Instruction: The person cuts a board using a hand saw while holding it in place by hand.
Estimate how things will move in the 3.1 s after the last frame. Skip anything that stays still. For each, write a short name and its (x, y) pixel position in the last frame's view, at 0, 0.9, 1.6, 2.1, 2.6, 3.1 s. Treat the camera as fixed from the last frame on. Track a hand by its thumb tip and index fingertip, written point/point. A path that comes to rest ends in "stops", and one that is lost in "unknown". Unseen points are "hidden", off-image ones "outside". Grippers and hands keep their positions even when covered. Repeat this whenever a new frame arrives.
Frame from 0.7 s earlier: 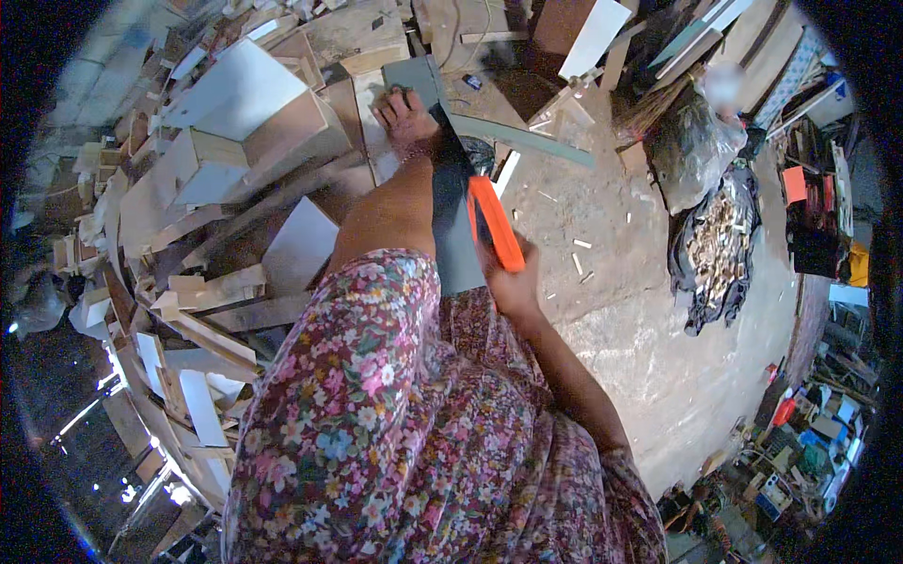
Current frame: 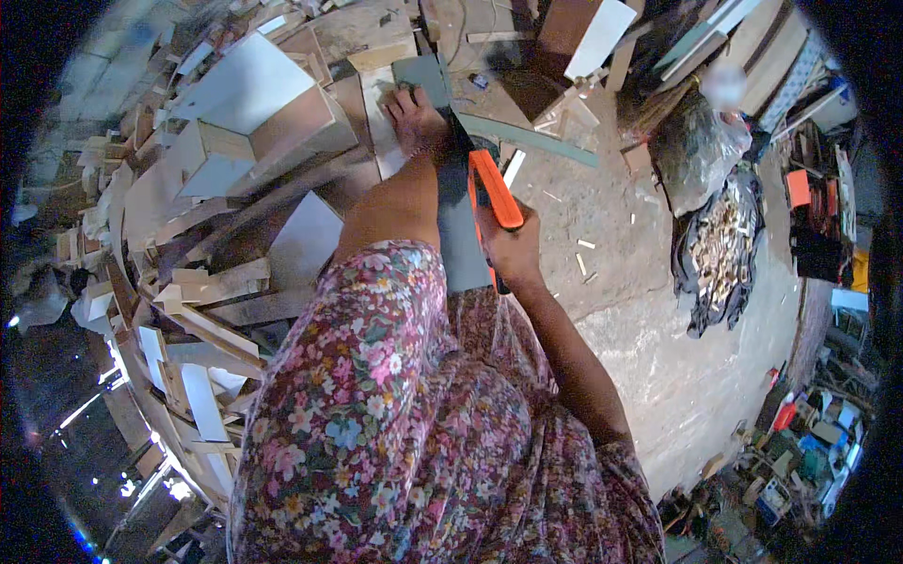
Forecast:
hand saw with orange handle: (477, 164) (501, 227) (469, 159) (462, 152) (462, 145) (481, 174)
left hand: (429, 104)/(416, 86) (430, 110)/(414, 90) (425, 139)/(416, 116) (437, 151)/(419, 125) (434, 146)/(419, 123) (431, 136)/(419, 114)
right hand: (477, 218)/(478, 216) (509, 289)/(511, 288) (455, 207)/(462, 205) (452, 200)/(461, 195) (451, 182)/(462, 187) (484, 233)/(491, 236)

